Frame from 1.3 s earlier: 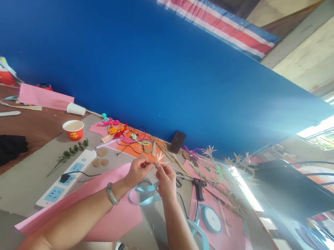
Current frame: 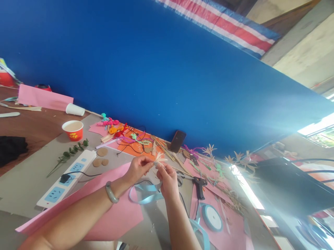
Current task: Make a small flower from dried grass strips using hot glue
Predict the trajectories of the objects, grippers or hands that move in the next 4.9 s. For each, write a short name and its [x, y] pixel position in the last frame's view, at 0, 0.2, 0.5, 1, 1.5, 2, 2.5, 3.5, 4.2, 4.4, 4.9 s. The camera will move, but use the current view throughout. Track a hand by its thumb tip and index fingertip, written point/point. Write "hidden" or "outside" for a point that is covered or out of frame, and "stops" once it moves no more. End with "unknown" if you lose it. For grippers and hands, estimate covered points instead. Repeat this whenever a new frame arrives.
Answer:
small dried grass flower: [158, 160] [158, 159] [156, 159] [157, 160] [158, 159] [159, 160] [161, 160] [174, 163] [174, 166] stops
left hand: [154, 163]/[151, 164] [152, 162]/[151, 163] [150, 162]/[150, 164] [148, 164]/[149, 167] [150, 168]/[153, 166] [149, 167]/[153, 164] [154, 163]/[154, 165] [169, 166]/[163, 168] [166, 169]/[163, 171] [165, 170]/[163, 171] [163, 173]/[165, 174]
right hand: [159, 163]/[158, 167] [157, 163]/[157, 166] [155, 163]/[154, 162] [153, 163]/[153, 165] [156, 163]/[155, 166] [156, 163]/[155, 165] [158, 163]/[157, 164] [171, 167]/[169, 169] [171, 173]/[169, 176] [170, 173]/[169, 173] [169, 173]/[167, 175]

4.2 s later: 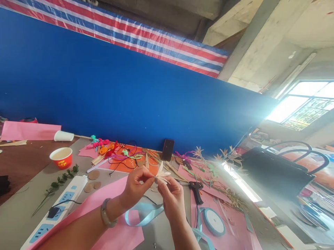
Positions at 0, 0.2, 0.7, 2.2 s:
small dried grass flower: [161, 174] [161, 176] [160, 176] [160, 181]
left hand: [154, 178]/[152, 181] [153, 179]/[152, 180] [152, 183]/[153, 183] [157, 186]/[153, 188]
right hand: [158, 180]/[158, 184] [157, 181]/[157, 182] [156, 181]/[155, 184] [156, 185]/[162, 190]

